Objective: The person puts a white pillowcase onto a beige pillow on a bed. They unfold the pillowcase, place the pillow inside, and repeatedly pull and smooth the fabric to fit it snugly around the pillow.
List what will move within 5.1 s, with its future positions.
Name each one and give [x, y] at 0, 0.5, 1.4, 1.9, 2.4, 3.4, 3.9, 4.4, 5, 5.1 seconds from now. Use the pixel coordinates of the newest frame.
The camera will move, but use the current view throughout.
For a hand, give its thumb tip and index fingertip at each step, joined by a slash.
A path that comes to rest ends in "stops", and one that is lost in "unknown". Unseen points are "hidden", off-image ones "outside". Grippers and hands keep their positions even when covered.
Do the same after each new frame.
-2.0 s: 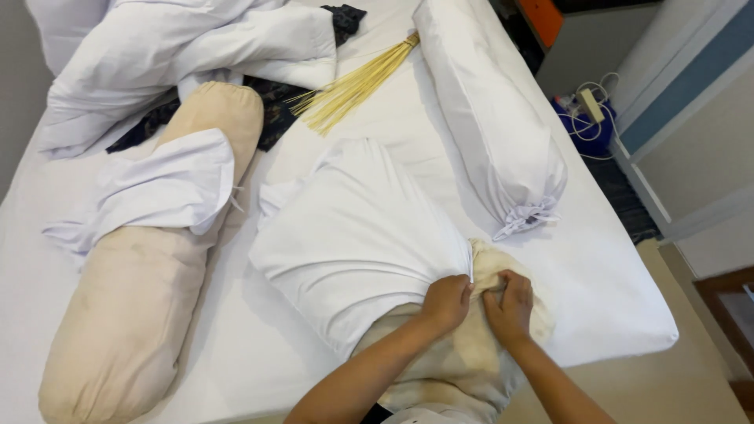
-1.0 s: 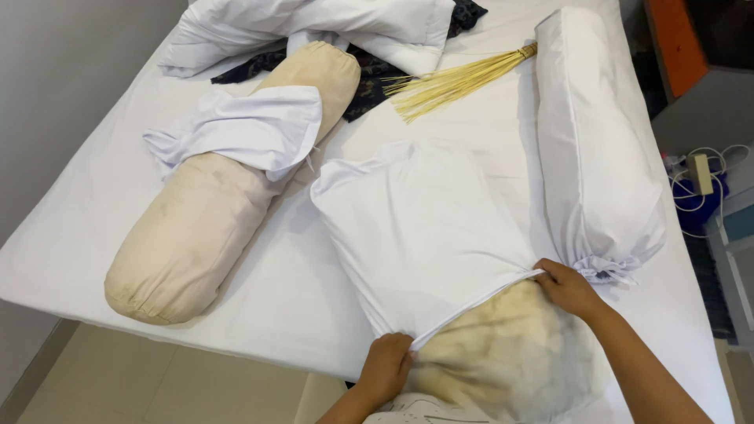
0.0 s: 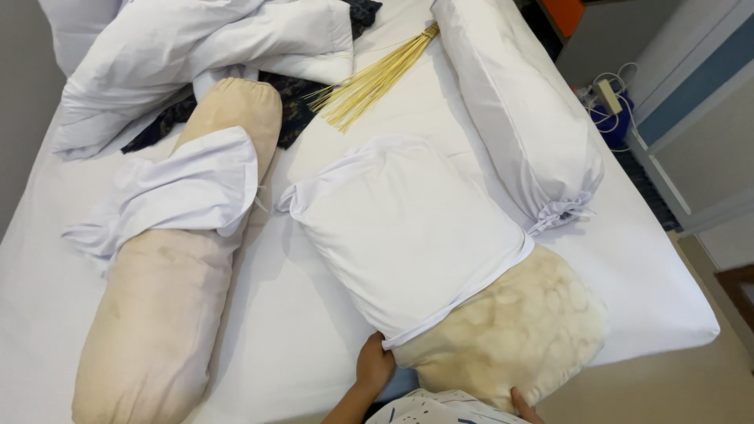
white pillowcase: [406, 236] [402, 234] [343, 250] [369, 243] [393, 259] [395, 268] [404, 272] [392, 252] [426, 204] [417, 240]
stained beige pillow: [512, 327] [489, 349] [431, 371] [426, 389] outside [424, 417] [431, 420] [409, 389] [344, 338] [356, 341]
left hand: [391, 348]/[389, 337] [381, 356]/[376, 353] [328, 395]/[321, 384] [432, 306]/[433, 301] [427, 366]/[419, 367] [417, 371]/[410, 376] [368, 356]/[372, 347] unknown
right hand: [539, 378]/[532, 373] [487, 394]/[472, 395] [419, 423]/[423, 421] outside outside/[385, 421] [495, 371]/[501, 362] [488, 379]/[488, 377] [497, 332]/[499, 322] [445, 354]/[456, 344] [453, 367]/[460, 356]

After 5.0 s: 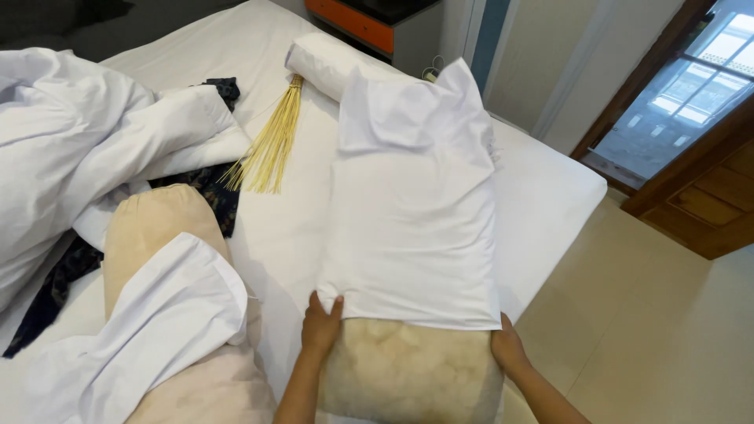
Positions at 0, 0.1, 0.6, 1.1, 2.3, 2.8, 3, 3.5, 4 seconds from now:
white pillowcase: [410, 206] [414, 244] [420, 236] [421, 278] [381, 159] [382, 164] [394, 156] [446, 178] [379, 210]
stained beige pillow: [410, 367] [416, 365] [419, 366] [421, 400] [448, 320] [474, 300] [495, 298] [468, 307] [505, 284]
left hand: [342, 300]/[316, 290] [349, 325]/[321, 309] [330, 304]/[332, 297] [328, 368]/[333, 364] [374, 330]/[357, 318] [402, 232]/[389, 210] [444, 208]/[444, 206] [529, 248]/[529, 266] [451, 272]/[446, 294]
right hand: [498, 318]/[496, 308] [504, 328]/[500, 319] [510, 320]/[499, 322] [528, 387]/[520, 386] [419, 265]/[416, 217] [487, 315]/[447, 257] [476, 289]/[454, 231] [475, 259]/[448, 221] [458, 232]/[444, 227]

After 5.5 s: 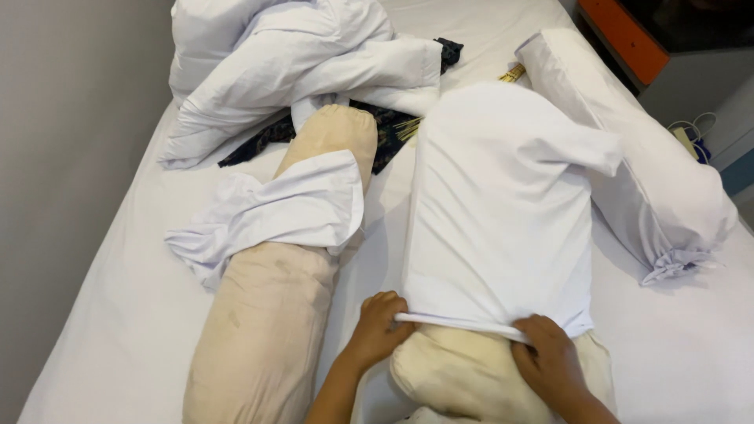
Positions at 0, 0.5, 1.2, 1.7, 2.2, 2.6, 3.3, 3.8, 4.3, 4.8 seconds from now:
white pillowcase: [501, 212] [489, 245] [490, 287] [487, 272] [489, 272] [488, 273] [486, 245] [479, 246] [480, 215] [494, 202]
stained beige pillow: [483, 371] [489, 374] [488, 408] [482, 389] [482, 389] [482, 389] [475, 396] [482, 309] [482, 309] [498, 271]
left hand: [415, 326]/[406, 324] [397, 326]/[397, 319] [366, 373]/[367, 363] [423, 313]/[420, 286] [430, 268]/[432, 269] [431, 259]/[429, 263] [416, 302]/[418, 308] [455, 246]/[441, 222] [444, 173]/[420, 168] [447, 169]/[441, 175]
right hand: [519, 344]/[516, 328] [597, 345]/[597, 335] [611, 401]/[608, 386] [563, 324]/[566, 303] [553, 302]/[554, 299] [560, 293]/[559, 294] [554, 324]/[551, 328] [497, 266]/[514, 242] [510, 177]/[533, 175] [524, 178]/[540, 187]

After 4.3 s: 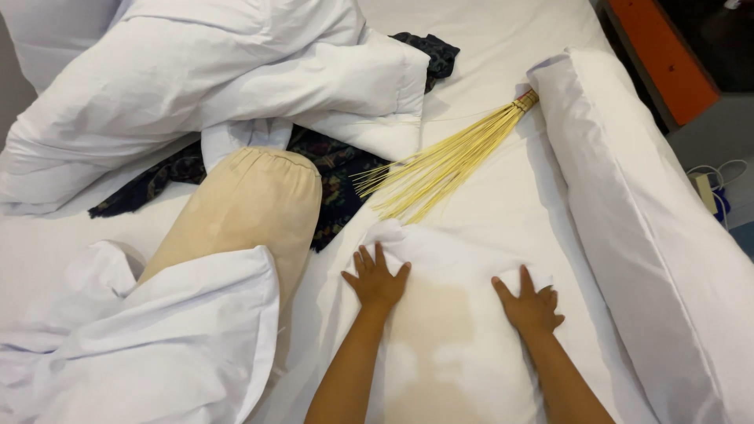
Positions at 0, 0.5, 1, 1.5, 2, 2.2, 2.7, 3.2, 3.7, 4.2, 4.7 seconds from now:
white pillowcase: [450, 330] [470, 325] [464, 305] [450, 324] [447, 350] [446, 368] [456, 411] outside outside outside outside
stained beige pillow: [450, 365] [468, 359] outside outside outside outside outside outside outside outside outside
left hand: [408, 265]/[378, 248] [410, 276]/[402, 272] [431, 251]/[418, 225] [384, 279]/[364, 266] [443, 322]/[431, 290] [414, 313]/[387, 289] outside/[340, 397] outside outside outside outside
right hand: [495, 279]/[524, 271] [514, 290]/[532, 296] [509, 262]/[517, 237] [507, 297]/[529, 288] [435, 332]/[445, 302] [464, 320]/[490, 297] outside/[540, 397] outside outside outside outside

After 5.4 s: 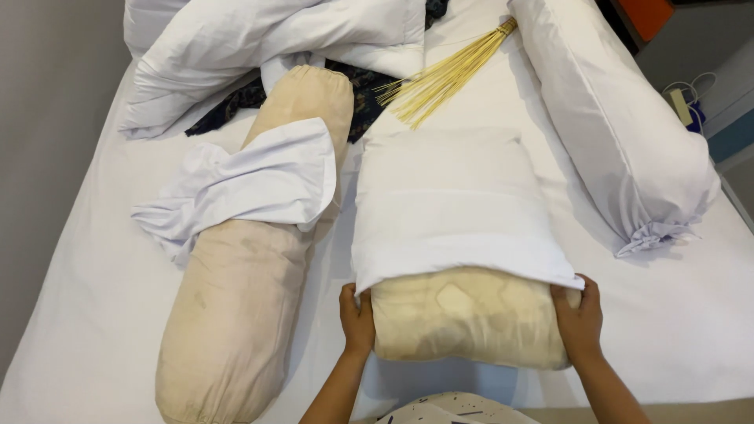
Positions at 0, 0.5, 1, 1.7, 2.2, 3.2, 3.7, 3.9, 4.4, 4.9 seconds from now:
white pillowcase: [454, 210] [447, 212] [452, 224] [449, 224] [448, 241] [466, 219] [465, 221] [468, 223] [474, 272] [470, 269]
stained beige pillow: [465, 316] [454, 331] [456, 361] [458, 344] [460, 370] [491, 354] [486, 354] [496, 353] [500, 421] [518, 399]
left hand: [367, 293]/[363, 287] [412, 292]/[412, 286] [414, 337]/[414, 333] [357, 311]/[361, 312] [348, 325]/[356, 320] [394, 305]/[394, 289] [438, 302]/[438, 297] [440, 298]/[440, 302] [463, 413]/[448, 422] [437, 386]/[433, 375]
right hand: [555, 288]/[574, 277] [488, 289]/[485, 283] [496, 342]/[494, 332] [554, 302]/[550, 300] [575, 324]/[551, 320] [473, 338]/[475, 302] [517, 287]/[520, 280] [523, 287]/[524, 283] [534, 408]/[533, 383] [575, 357]/[566, 331]

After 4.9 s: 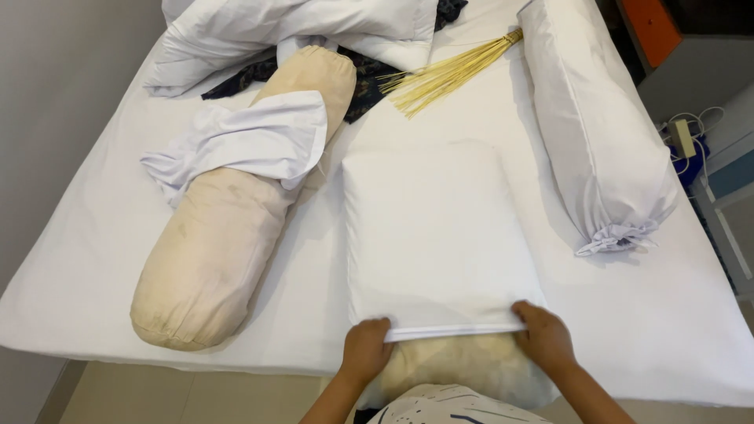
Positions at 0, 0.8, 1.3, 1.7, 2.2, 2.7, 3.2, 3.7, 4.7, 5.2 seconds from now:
white pillowcase: [436, 241] [418, 209] [422, 233] [424, 221] [429, 223] [432, 198] [430, 196] [433, 213] [433, 228] [430, 237]
stained beige pillow: [459, 363] [384, 310] [363, 319] [381, 149] [381, 149] [381, 149] [381, 149] [381, 149] [381, 149] [362, 173]
left hand: [387, 340]/[385, 330] [366, 267]/[368, 266] [366, 324]/[348, 316] [365, 267]/[358, 269] [404, 213]/[398, 190] [396, 191]/[400, 186] [402, 200]/[403, 203] [392, 211]/[390, 210] [352, 202]/[350, 216] [345, 253]/[345, 265]
right hand: [521, 335]/[517, 310] [474, 289]/[468, 264] [485, 357]/[478, 332] [461, 311]/[462, 318] [461, 233]/[474, 213] [468, 208]/[469, 207] [476, 211]/[476, 213] [473, 241]/[470, 249] [521, 242]/[518, 253] [527, 269]/[519, 274]

